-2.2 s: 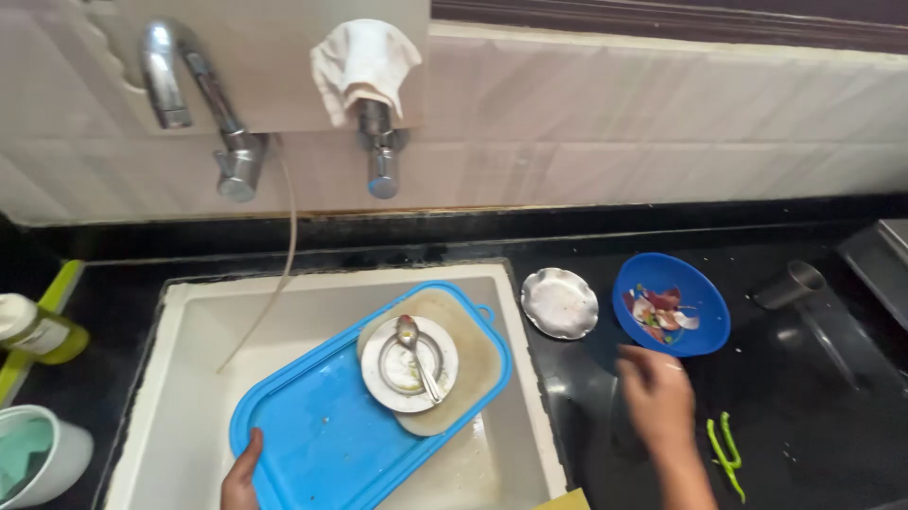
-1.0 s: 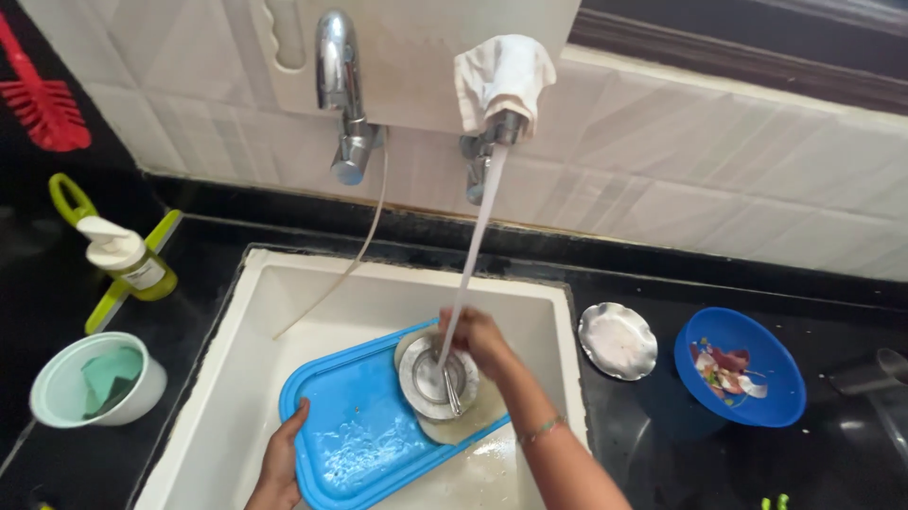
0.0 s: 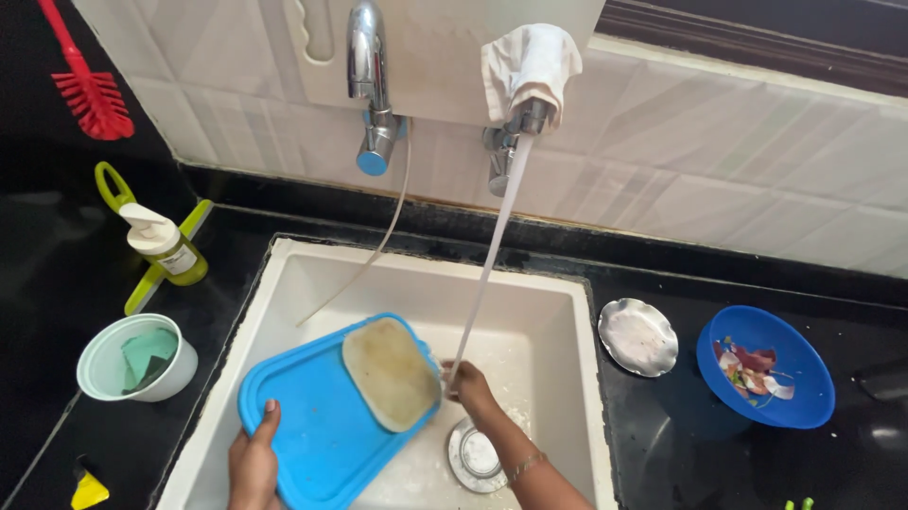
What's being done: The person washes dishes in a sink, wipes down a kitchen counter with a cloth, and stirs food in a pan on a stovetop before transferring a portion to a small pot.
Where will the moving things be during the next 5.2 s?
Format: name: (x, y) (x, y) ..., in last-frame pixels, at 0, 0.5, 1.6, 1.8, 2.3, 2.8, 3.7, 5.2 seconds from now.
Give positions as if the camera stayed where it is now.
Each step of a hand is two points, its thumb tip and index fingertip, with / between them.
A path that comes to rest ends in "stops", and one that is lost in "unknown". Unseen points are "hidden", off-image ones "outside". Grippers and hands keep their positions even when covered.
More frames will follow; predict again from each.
blue cutting board with beige panel: (343, 408) (430, 426) (508, 377) (519, 385) (515, 404) (497, 398) (396, 360) (349, 422)
left hand: (271, 401)/(279, 400) (349, 433)/(366, 432) (485, 410)/(482, 384) (492, 389)/(497, 361) (442, 383)/(436, 351) (402, 384)/(402, 377) (328, 361)/(318, 344) (241, 445)/(238, 444)
right hand: (450, 381)/(447, 365) (438, 383)/(450, 355) (604, 362)/(617, 364) (618, 379)/(632, 379) (620, 394)/(629, 394) (602, 385)/(619, 359) (444, 343)/(429, 334) (449, 374)/(456, 354)

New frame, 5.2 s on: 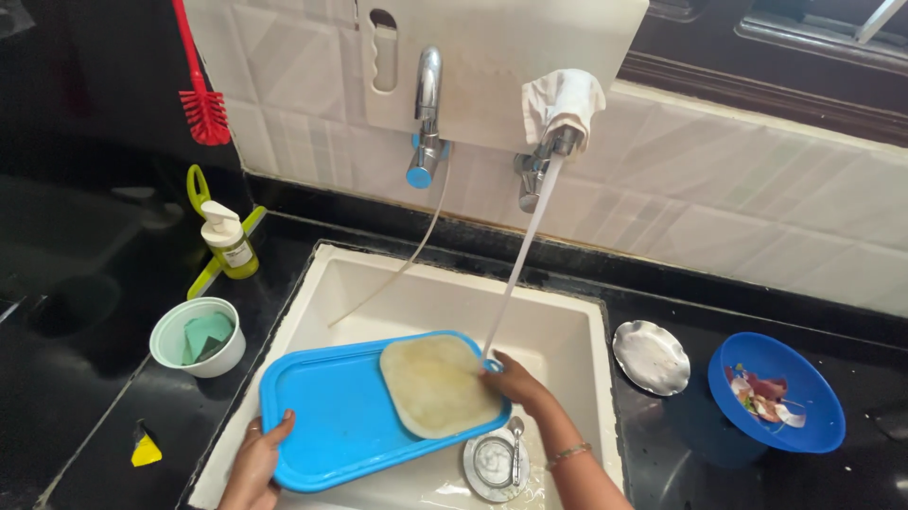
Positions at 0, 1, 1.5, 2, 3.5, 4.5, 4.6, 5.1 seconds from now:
blue cutting board with beige panel: (383, 405) (447, 379) (401, 368) (466, 389) (468, 398) outside outside outside
left hand: (290, 412)/(284, 415) (351, 352)/(358, 345) (309, 385)/(291, 351) (347, 363)/(383, 373) (358, 383)/(354, 402) outside outside outside
right hand: (476, 372)/(482, 356) (547, 412)/(564, 386) (492, 363)/(491, 355) (566, 398)/(572, 380) (572, 407)/(559, 386) outside outside (677, 36)/outside

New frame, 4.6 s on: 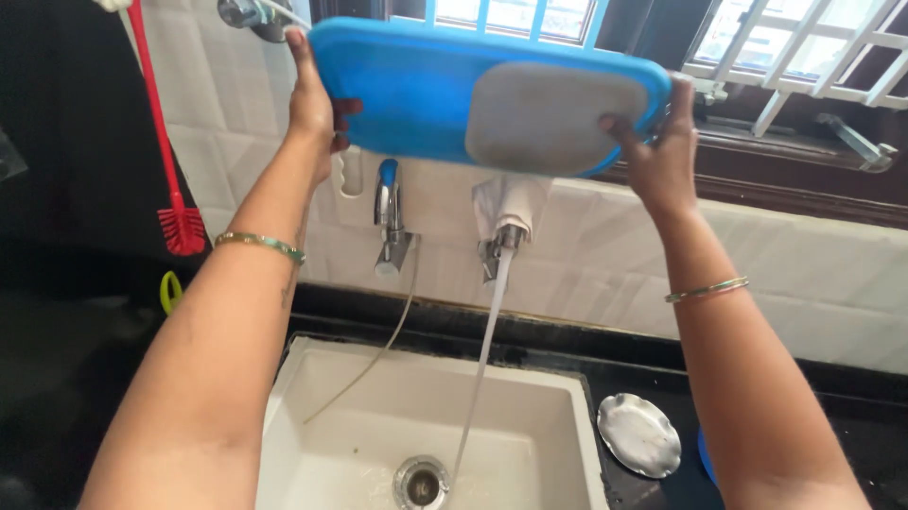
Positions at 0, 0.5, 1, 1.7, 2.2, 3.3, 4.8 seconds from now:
blue cutting board with beige panel: (482, 99) (476, 126) (468, 148) stops
scalloped steel plate: (638, 435) (638, 435) (638, 435) (638, 435) (638, 435) (620, 437) (442, 473)
chrome tap handle: (490, 266) (490, 266) (490, 266) (490, 266) (495, 287) stops
left hand: (284, 26)/(354, 68) (314, 78)/(337, 119) (341, 220)/(322, 202) (450, 335)/(445, 328) (490, 274)/(476, 276) (430, 427)/(431, 437) (417, 478)/(429, 462)
right hand: (603, 117)/(650, 81) (589, 153)/(638, 105) (633, 298)/(632, 297) (534, 489)/(531, 488) (450, 486)/(442, 485) (605, 476)/(605, 465) (430, 491)/(429, 455)

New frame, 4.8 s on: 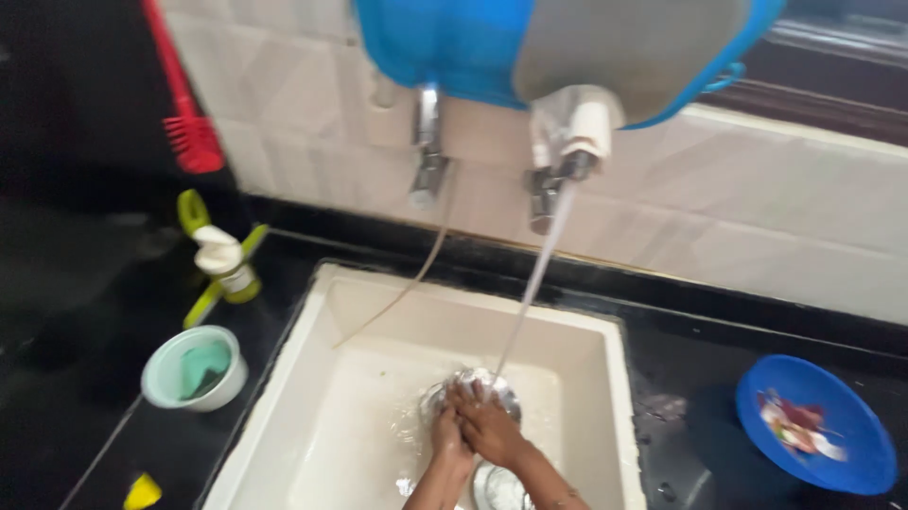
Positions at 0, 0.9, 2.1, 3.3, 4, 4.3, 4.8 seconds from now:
scalloped steel plate: (475, 401) (446, 389) (407, 379) (426, 456) (505, 390) (508, 401) (478, 405)
dark green scouring pad: (207, 382) (220, 358) (444, 376) (434, 402) (660, 400) (653, 414) (653, 414)
left hand: (448, 402)/(461, 388) (428, 439)/(426, 420) (373, 357)/(385, 334) (382, 418)/(419, 402) (467, 376)/(472, 366) (469, 390)/(472, 375) (467, 377)/(495, 390)
right hand: (463, 417)/(463, 383) (216, 375)/(210, 356) (432, 402)/(431, 355) (431, 417)/(433, 382) (649, 394)/(664, 389) (479, 397)/(468, 374) (504, 416)/(491, 404)

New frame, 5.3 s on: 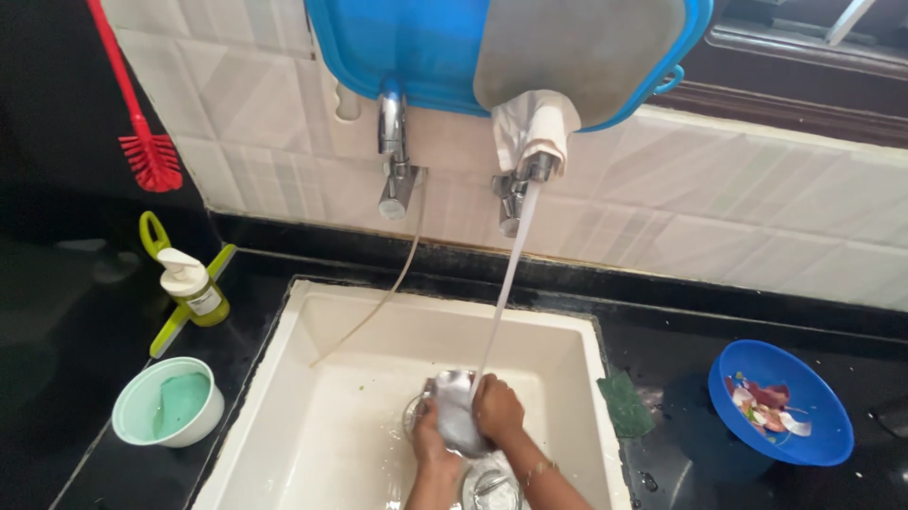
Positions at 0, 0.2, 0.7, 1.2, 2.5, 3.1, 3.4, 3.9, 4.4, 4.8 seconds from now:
steel spoon: (513, 487) (513, 487) (513, 487) (513, 487) (513, 487) (513, 487) (513, 487) (513, 487) (522, 462) (494, 433)
scalloped steel plate: (458, 412) (451, 409) (459, 412) (466, 402) (468, 404) (449, 398) (463, 419) (492, 413) (654, 338) (654, 348)
dark green scouring pad: (624, 404) (624, 404) (624, 404) (624, 404) (624, 404) (624, 404) (624, 404) (624, 404) (624, 404) (608, 386)
left hand: (427, 404)/(438, 388) (416, 403)/(419, 383) (429, 405)/(454, 385) (427, 376)/(453, 376) (437, 396)/(453, 383) (422, 407)/(444, 399) (434, 390)/(456, 378) (420, 385)/(443, 397) (506, 491)/(500, 472) (479, 453)/(479, 455)
right hand: (480, 378)/(485, 391) (446, 423)/(460, 388) (447, 383)/(457, 355) (494, 435)/(462, 416) (447, 437)/(469, 379) (471, 391)/(465, 389) (474, 451)/(463, 429) (513, 415)/(510, 407) (659, 363)/(648, 345) (616, 399)/(610, 381)

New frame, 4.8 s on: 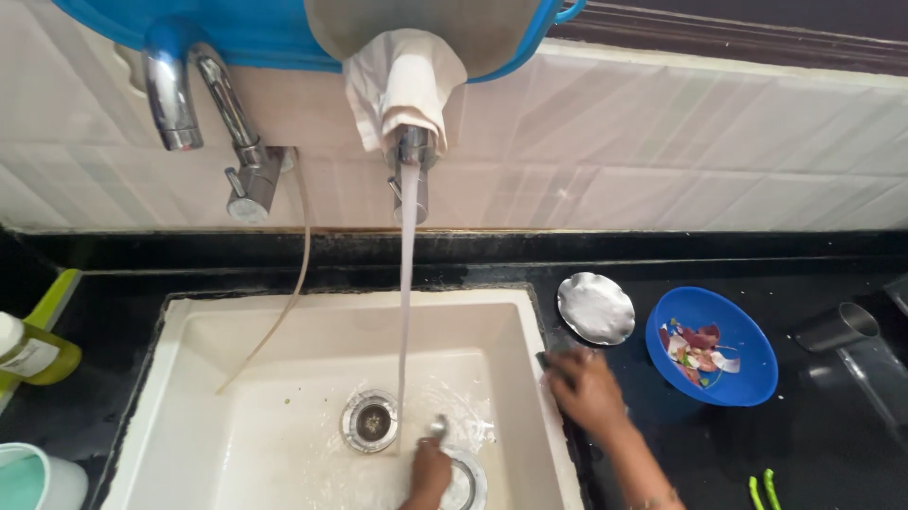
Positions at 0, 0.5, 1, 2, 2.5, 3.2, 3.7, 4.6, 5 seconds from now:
steel spoon: (436, 436) (393, 440) (438, 456) (477, 409) (405, 411) (361, 428) (372, 432) (392, 439) (391, 424)
dark green scouring pad: (549, 364) (472, 385) (456, 436) (464, 423) (458, 471) outside stops
left hand: (433, 439)/(434, 440) (391, 442)/(388, 442) (442, 450)/(448, 460) (462, 434)/(471, 449) (407, 409)/(414, 408) (376, 424)/(379, 417) (386, 410)/(395, 405) (406, 451)/(412, 465) (411, 477)/(405, 472)
right hand: (559, 372)/(552, 353) (474, 385)/(469, 376) (445, 444)/(440, 401) (475, 382)/(463, 400) (465, 465)/(460, 450) (398, 358)/(380, 355) (385, 409)/(376, 401) (383, 390)/(379, 408) (374, 399)/(367, 400)

